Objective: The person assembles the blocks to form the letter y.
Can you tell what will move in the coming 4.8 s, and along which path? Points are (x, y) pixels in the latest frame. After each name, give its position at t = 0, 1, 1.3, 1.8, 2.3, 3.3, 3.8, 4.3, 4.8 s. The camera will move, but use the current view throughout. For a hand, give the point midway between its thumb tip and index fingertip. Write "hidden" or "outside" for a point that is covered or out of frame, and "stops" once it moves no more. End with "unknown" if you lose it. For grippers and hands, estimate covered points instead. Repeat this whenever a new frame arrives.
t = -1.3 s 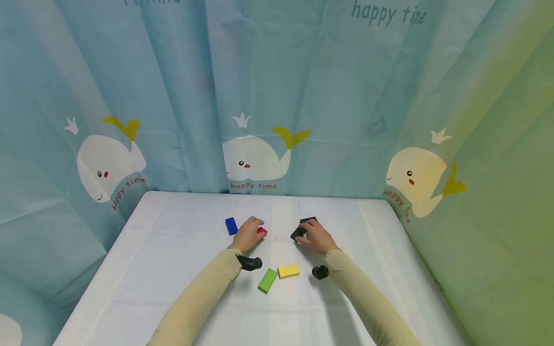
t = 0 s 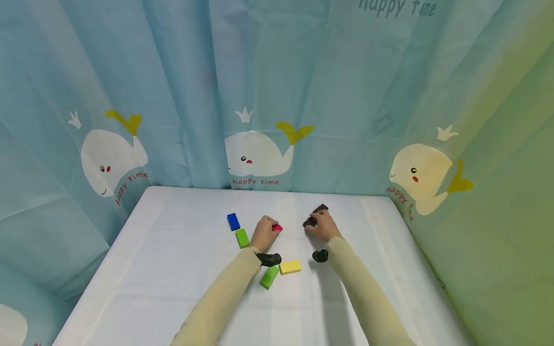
small red block: (277, 228) (282, 228) (286, 229) stops
dark brown block: (310, 222) (306, 222) (305, 222) (305, 222) (302, 222) stops
left hand: (290, 228) (295, 228) (298, 229) stops
right hand: (319, 221) (315, 221) (315, 221) (314, 221) (311, 222) (307, 221) stops

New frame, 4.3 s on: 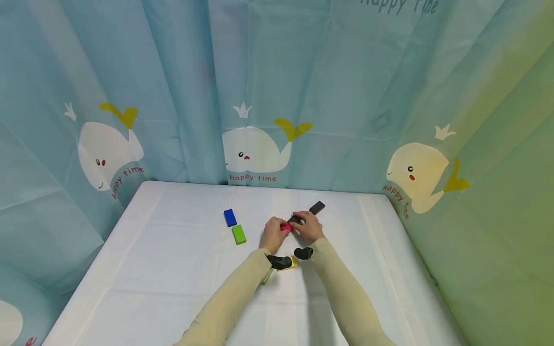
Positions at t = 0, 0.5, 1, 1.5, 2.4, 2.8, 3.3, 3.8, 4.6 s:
dark brown block: (317, 208) (317, 208) (317, 208) (316, 207) (316, 208) (315, 208) (313, 209) (309, 210) (305, 211)
right hand: (303, 219) (303, 219) (311, 212) (332, 209) (327, 208) (326, 209) (322, 209) (318, 209) (313, 209)

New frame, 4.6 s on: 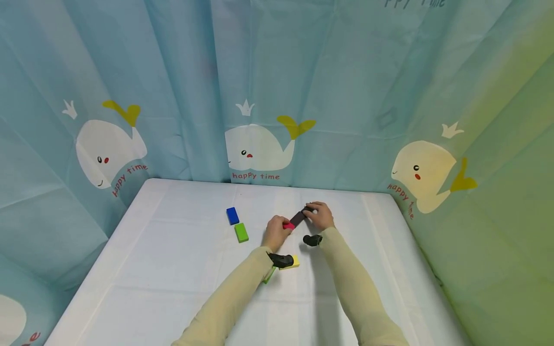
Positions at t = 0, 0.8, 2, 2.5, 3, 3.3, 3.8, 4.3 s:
left hand: (301, 227) (301, 226) (301, 226) (301, 226) (301, 226) (301, 227) (301, 227) (288, 218)

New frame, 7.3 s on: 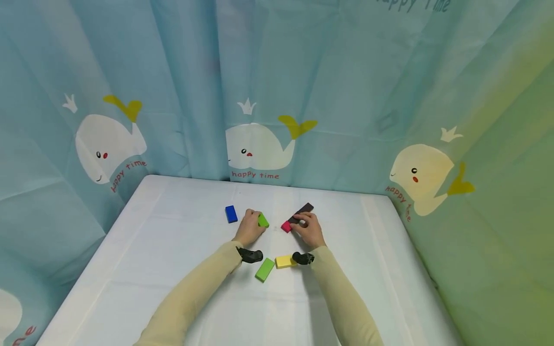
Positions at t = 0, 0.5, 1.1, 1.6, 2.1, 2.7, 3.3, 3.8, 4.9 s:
green block: (262, 220) (270, 214) (277, 216) stops
left hand: (274, 221) (281, 213) (288, 215) (290, 216) (289, 216) (289, 217) (289, 217) (287, 214) (248, 208)

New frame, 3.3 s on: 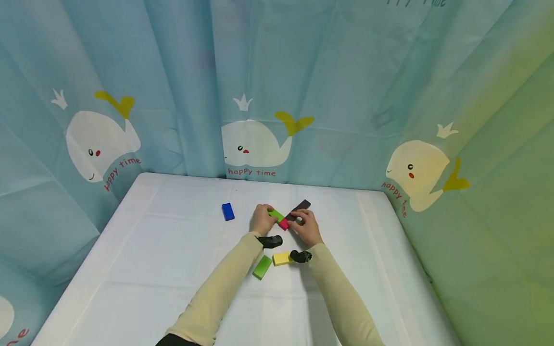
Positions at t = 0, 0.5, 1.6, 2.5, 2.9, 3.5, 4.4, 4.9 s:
blue block: (228, 211) (228, 211) (231, 212) (232, 212) (232, 211) (232, 207) (254, 197) (256, 203)
left hand: (286, 214) (284, 212) (245, 206) (244, 210) (243, 210) (243, 209) (265, 198) (266, 201)

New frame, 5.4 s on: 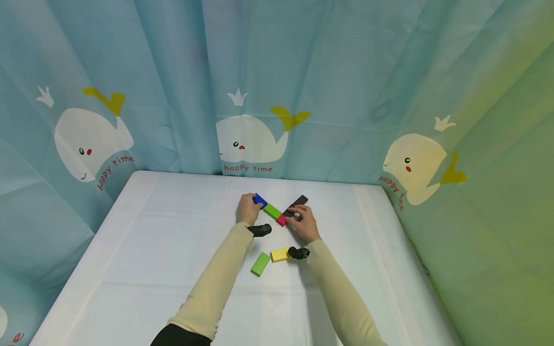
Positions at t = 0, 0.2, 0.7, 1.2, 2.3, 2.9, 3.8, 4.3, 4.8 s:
yellow block: (280, 255) (280, 255) (280, 255) (280, 255) (280, 255) (280, 255) (269, 266) (275, 260) (269, 248)
green block: (261, 263) (261, 263) (261, 263) (261, 263) (261, 263) (261, 263) (247, 274) stops
left hand: (269, 199) (270, 199) (271, 199) (271, 199) (266, 201) (287, 246) (280, 264) (283, 262) (278, 250)

